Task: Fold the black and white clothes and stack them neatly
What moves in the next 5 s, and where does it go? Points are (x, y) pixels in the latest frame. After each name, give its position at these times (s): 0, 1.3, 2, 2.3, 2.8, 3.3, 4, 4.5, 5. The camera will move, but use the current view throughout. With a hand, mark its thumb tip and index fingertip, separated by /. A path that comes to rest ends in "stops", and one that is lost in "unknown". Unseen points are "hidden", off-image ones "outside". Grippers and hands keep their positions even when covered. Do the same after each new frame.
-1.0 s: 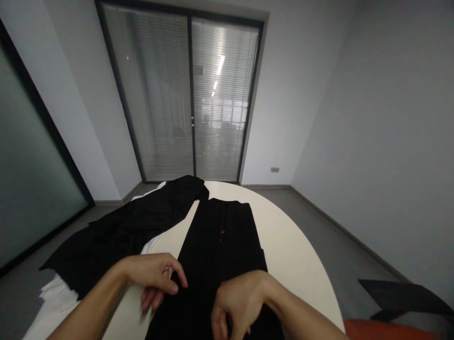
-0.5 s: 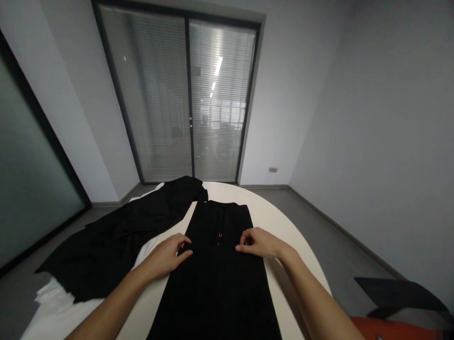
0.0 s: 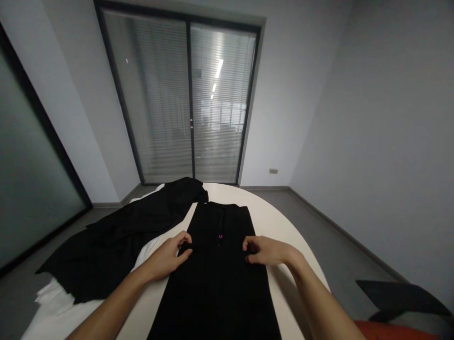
black drawstring pants: (218, 269) (219, 266) (220, 266) (220, 267) (222, 255) (224, 256) (223, 252) stops
left hand: (191, 249)/(191, 246) (191, 227)/(189, 220) (192, 228)/(191, 226) (194, 226)/(198, 217) (196, 201)/(200, 195) (198, 209)/(203, 205) (197, 214)/(201, 211) (202, 221)/(201, 211) (215, 252)/(217, 233)
right hand: (249, 263)/(246, 254) (248, 230)/(249, 220) (249, 228)/(247, 220) (247, 227)/(243, 224) (250, 204)/(247, 199) (248, 213)/(243, 208) (248, 212)/(249, 211) (243, 216)/(243, 210) (221, 240)/(221, 227)

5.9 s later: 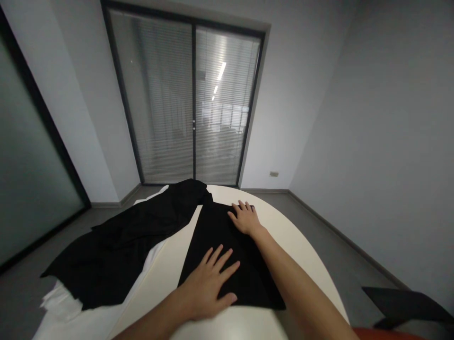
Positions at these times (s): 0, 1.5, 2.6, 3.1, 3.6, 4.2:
left hand: (234, 302)/(242, 264) (220, 217)/(216, 208) (206, 210)/(205, 204) (208, 203)/(205, 198) (211, 199)/(208, 195) (200, 205)/(202, 201)
right hand: (230, 214)/(234, 206) (233, 216)/(239, 209) (253, 214)/(253, 216) (252, 210)/(251, 208) (253, 206)/(255, 208) (265, 211)/(263, 206)

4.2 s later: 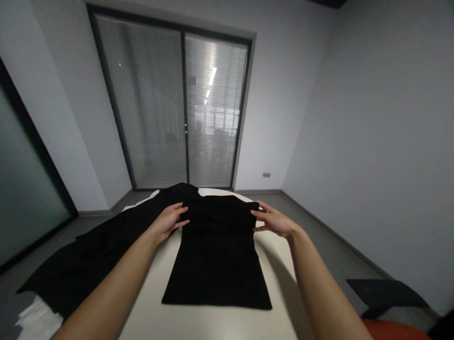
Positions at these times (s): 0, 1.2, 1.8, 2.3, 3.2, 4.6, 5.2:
black drawstring pants: (219, 251) (219, 252) (218, 268) (217, 273) (217, 273) stops
left hand: (188, 208)/(190, 204) (190, 209)/(191, 203) (180, 244)/(180, 237) (159, 282)/(173, 277) (204, 281)/(214, 251) (210, 281)/(217, 250) (188, 245)/(192, 236)
right hand: (251, 211)/(249, 206) (247, 214)/(243, 209) (265, 256)/(256, 248) (271, 285)/(260, 280) (223, 289)/(214, 258) (220, 265)/(215, 248) (225, 309)/(206, 288)

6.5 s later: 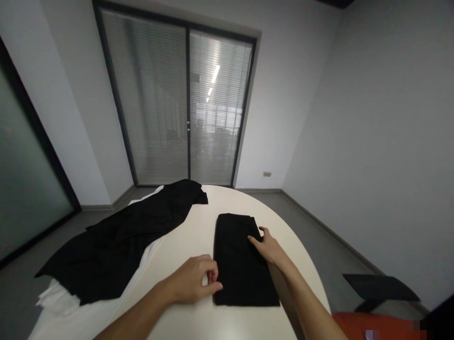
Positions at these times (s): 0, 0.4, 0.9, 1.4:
black drawstring pants: (242, 260) (253, 247) (269, 224) (271, 223)
left hand: (218, 287)/(214, 285) (214, 267)/(216, 267) (210, 260)/(215, 254) (210, 259)/(215, 252)
right hand: (250, 234)/(258, 227) (259, 224)/(261, 212) (276, 211)/(274, 203) (276, 209)/(278, 201)

